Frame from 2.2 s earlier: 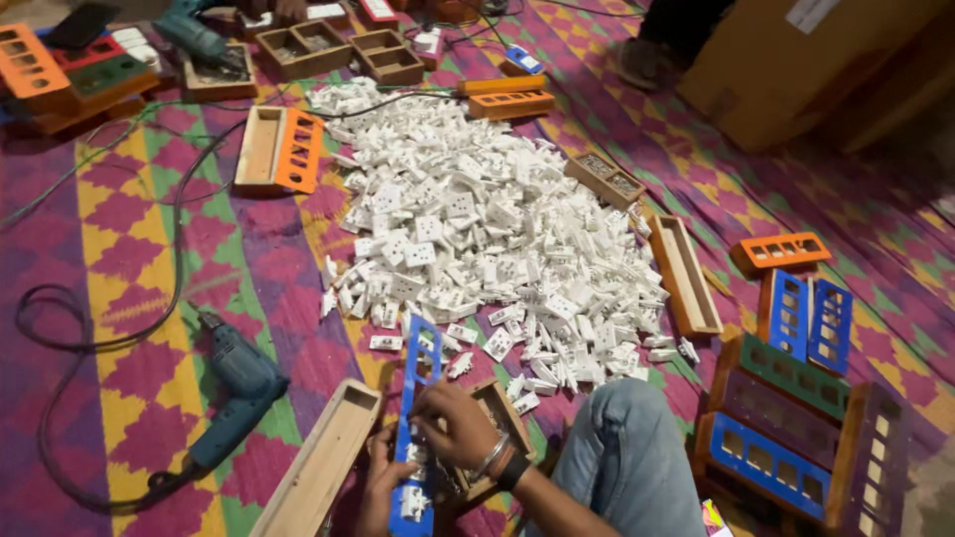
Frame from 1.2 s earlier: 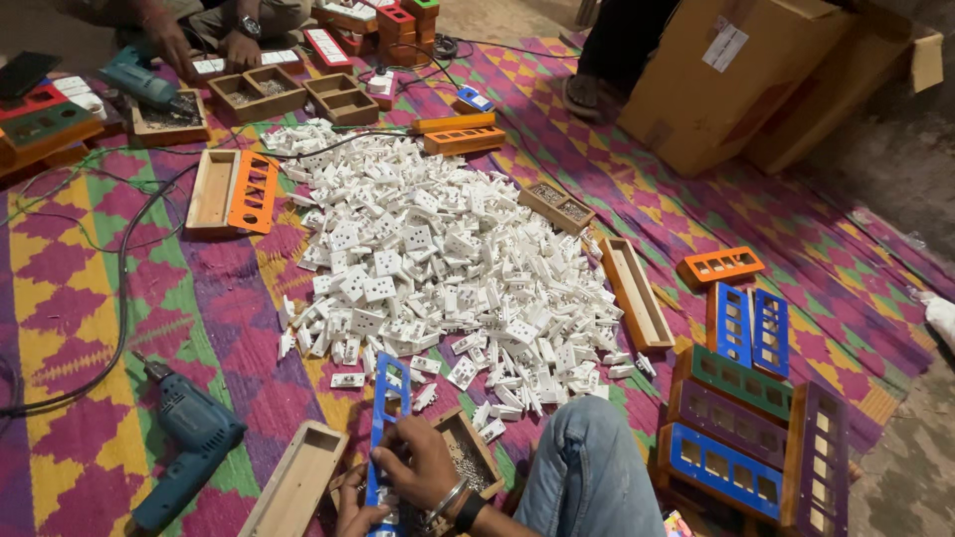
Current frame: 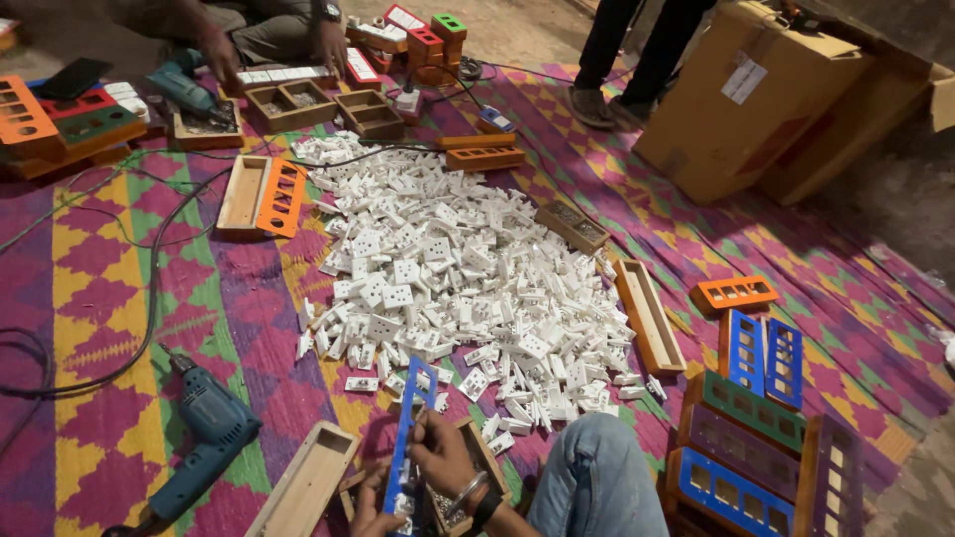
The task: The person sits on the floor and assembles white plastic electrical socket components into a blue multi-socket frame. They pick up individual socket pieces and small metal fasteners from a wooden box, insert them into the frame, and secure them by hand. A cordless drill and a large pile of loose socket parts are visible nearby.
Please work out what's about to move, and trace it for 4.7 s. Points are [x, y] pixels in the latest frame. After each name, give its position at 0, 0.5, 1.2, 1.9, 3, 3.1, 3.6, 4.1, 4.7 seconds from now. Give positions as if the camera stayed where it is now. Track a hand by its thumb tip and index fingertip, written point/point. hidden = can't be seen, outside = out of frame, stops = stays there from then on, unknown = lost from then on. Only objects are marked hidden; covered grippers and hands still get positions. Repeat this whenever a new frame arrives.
blue multi-socket frame: [404, 452] [406, 449] [407, 444] [399, 448] [318, 465] [310, 460] [314, 458] [324, 461] [351, 468]
left hand: [402, 514]/[392, 453] [399, 509]/[392, 452] [398, 505]/[394, 453] [394, 500]/[345, 450] [334, 488]/[269, 459] [330, 484]/[260, 467] [330, 485]/[266, 462] [337, 492]/[278, 459] [340, 513]/[312, 454]
right hand: [406, 451]/[416, 442] [406, 451]/[419, 438] [408, 454]/[421, 438] [429, 418]/[422, 419] [433, 414]/[437, 416] [424, 379]/[425, 371] [410, 318]/[410, 295] [400, 309]/[419, 284] [353, 470]/[370, 436]

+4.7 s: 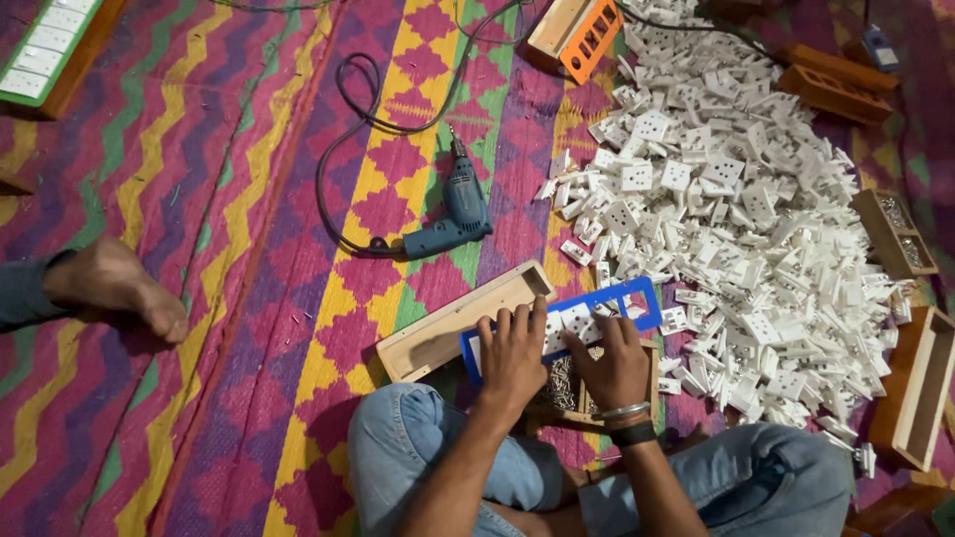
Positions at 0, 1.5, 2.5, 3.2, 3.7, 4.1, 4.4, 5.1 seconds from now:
white square socket: [579, 321] [569, 322] [570, 317] [569, 316] [572, 318] [571, 317] [563, 305] [565, 312]
right hand: [567, 330]/[595, 314] [588, 344]/[582, 339] [579, 337]/[584, 335] [582, 333]/[586, 333] [581, 335]/[589, 333] [579, 337]/[592, 342] [565, 348]/[573, 361] [553, 382]/[548, 374]

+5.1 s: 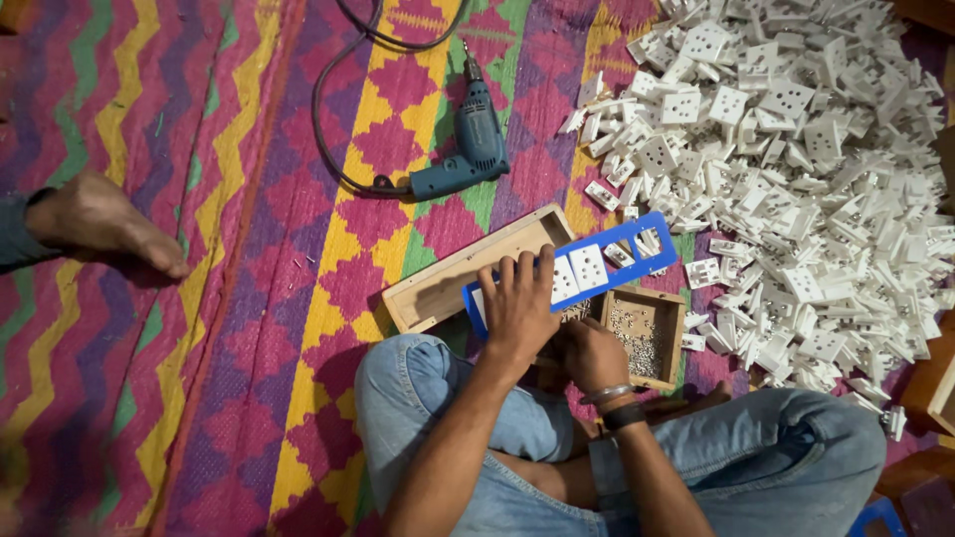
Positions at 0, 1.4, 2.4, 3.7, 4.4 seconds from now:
blue multi-socket frame: [570, 274] [585, 302] [597, 299] [572, 286] [582, 291]
white square socket: [588, 267] [604, 299] [611, 294] [586, 263] [599, 272]
left hand: [555, 305]/[546, 245] [562, 331]/[571, 270] [582, 335]/[587, 274] [559, 293]/[572, 247] [569, 298]/[582, 255]
right hand: [570, 338]/[565, 330] [614, 287]/[615, 279] [667, 291]/[695, 286] [616, 324]/[620, 323] [620, 292]/[617, 283]

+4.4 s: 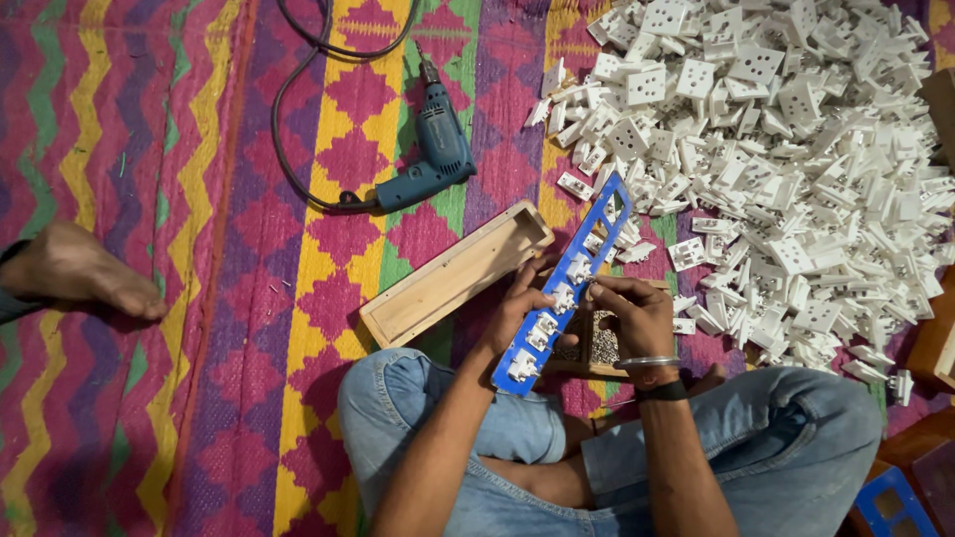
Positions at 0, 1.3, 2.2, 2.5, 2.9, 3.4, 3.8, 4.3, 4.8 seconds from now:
blue multi-socket frame: [563, 291] [559, 294] [546, 287] [535, 291] [559, 284] [558, 287] [562, 288] [571, 308] [570, 312]
white square socket: [577, 270] [567, 286] [556, 268] [546, 273] [574, 255] [574, 260] [577, 263] [589, 290] [585, 298]
left hand: [548, 300]/[559, 255] [528, 304]/[545, 274] [520, 279]/[545, 282] [521, 282]/[543, 288] [532, 279]/[570, 273] [539, 287]/[554, 254] [547, 289]/[555, 249] [562, 314]/[571, 274] [567, 321]/[581, 281]
right hand: [601, 288]/[597, 279] [595, 304]/[601, 304] [591, 318]/[567, 295] [592, 313]/[581, 284] [633, 298]/[619, 302] [611, 339]/[611, 331] [604, 345]/[607, 334] [611, 290]/[609, 282] [601, 292]/[598, 287]

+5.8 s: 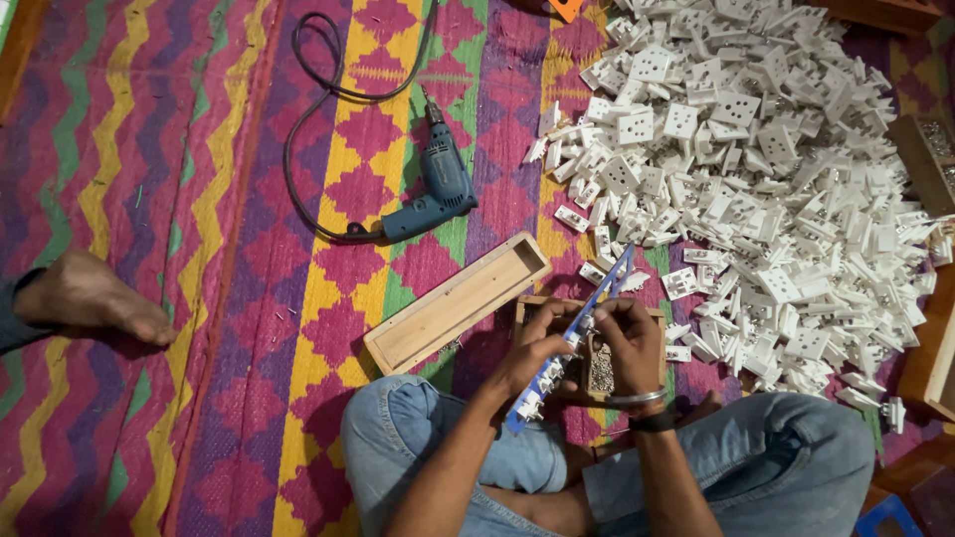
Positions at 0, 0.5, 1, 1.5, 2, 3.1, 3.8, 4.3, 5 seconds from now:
right hand: [600, 313]/[602, 309] [593, 323]/[596, 313] [596, 319]/[600, 310] [598, 324]/[603, 314] [599, 327]/[603, 319] [605, 321]/[603, 314] [594, 319]/[597, 314] [612, 309]/[608, 307] [607, 311]/[623, 313]

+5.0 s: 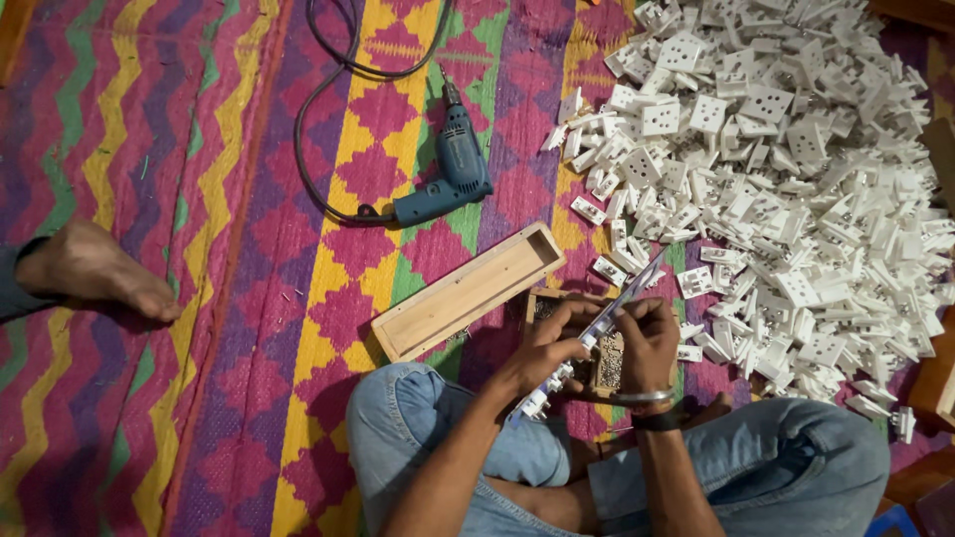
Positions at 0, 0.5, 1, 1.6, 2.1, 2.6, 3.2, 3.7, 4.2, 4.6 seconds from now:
blue multi-socket frame: [586, 336] [599, 327] [533, 294] [545, 293] [545, 298] [544, 301] [546, 299] [545, 303] [549, 310] [551, 314]
white square socket: hidden [604, 318] [549, 281] [562, 282] [564, 288] [563, 292] [564, 290] [566, 292] [569, 301] [572, 307]
narrow white switch module: hidden hidden hidden hidden [589, 270] [585, 279] [587, 278] [589, 281] [592, 293] [597, 300]
narrow white switch module: hidden hidden hidden hidden hidden hidden hidden [730, 239] [665, 305] [623, 285]
left hand: [584, 350]/[598, 310] [585, 371]/[608, 321] [541, 320]/[518, 254] [546, 319]/[528, 252] [542, 326]/[537, 259] [539, 327]/[534, 262] [546, 332]/[534, 263] [547, 334]/[536, 265] [543, 333]/[542, 270] [550, 341]/[548, 275]
right hand: [620, 309]/[635, 312] [661, 304]/[650, 313] [671, 262]/[674, 254] [689, 233]/[705, 229] [588, 283]/[592, 277] [676, 212]/[691, 200] [667, 207]/[696, 193] [738, 221]/[723, 215] [672, 322]/[672, 292] [623, 302]/[629, 291]

